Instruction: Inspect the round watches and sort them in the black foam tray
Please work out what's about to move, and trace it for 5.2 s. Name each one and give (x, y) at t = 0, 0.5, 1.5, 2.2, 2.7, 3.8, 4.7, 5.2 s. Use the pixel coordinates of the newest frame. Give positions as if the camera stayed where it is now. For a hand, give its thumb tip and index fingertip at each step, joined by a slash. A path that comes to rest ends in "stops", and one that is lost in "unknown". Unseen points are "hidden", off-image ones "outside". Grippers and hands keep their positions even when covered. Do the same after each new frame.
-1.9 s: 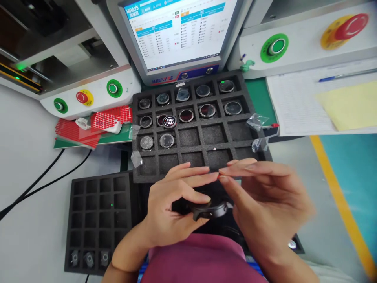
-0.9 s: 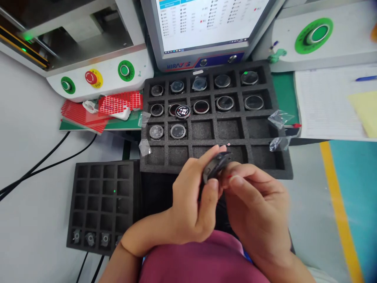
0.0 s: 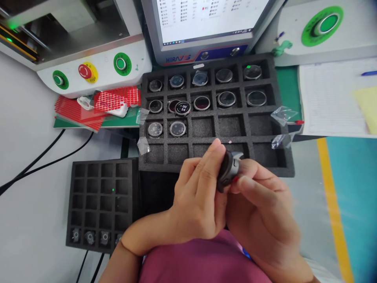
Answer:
round black smartwatch with red sticker: (229, 170) (230, 167) (218, 173) (209, 184) (223, 187) (212, 179) (248, 175) (309, 134)
left hand: (228, 191)/(227, 146) (225, 187)/(229, 145) (217, 184)/(227, 170) (200, 191)/(217, 158) (213, 192)/(222, 174) (205, 179)/(215, 168) (250, 171)/(242, 185) (169, 113)/(189, 113)
right hand: (231, 173)/(237, 194) (235, 175)/(240, 185) (221, 173)/(214, 169) (208, 178)/(212, 190) (221, 188)/(218, 186) (218, 181)/(209, 179) (235, 191)/(257, 154) (278, 145)/(334, 119)

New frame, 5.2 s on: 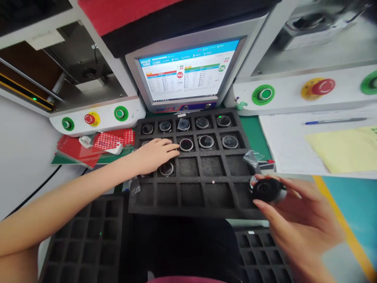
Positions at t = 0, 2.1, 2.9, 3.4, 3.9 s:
round black smartwatch: hidden hidden (130, 146) (150, 215) (160, 239)
right hand: (249, 196)/(279, 180) outside/(305, 4) unknown

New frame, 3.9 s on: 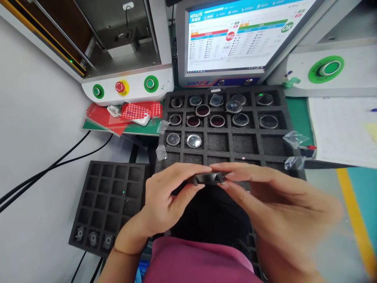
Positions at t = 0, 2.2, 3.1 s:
round black smartwatch: (208, 178) (219, 178) (228, 157)
left hand: (201, 183)/(215, 173) (208, 176)/(213, 163) (234, 153)/(237, 156)
right hand: (215, 180)/(222, 182) (247, 186)/(240, 188) (270, 156)/(297, 131)

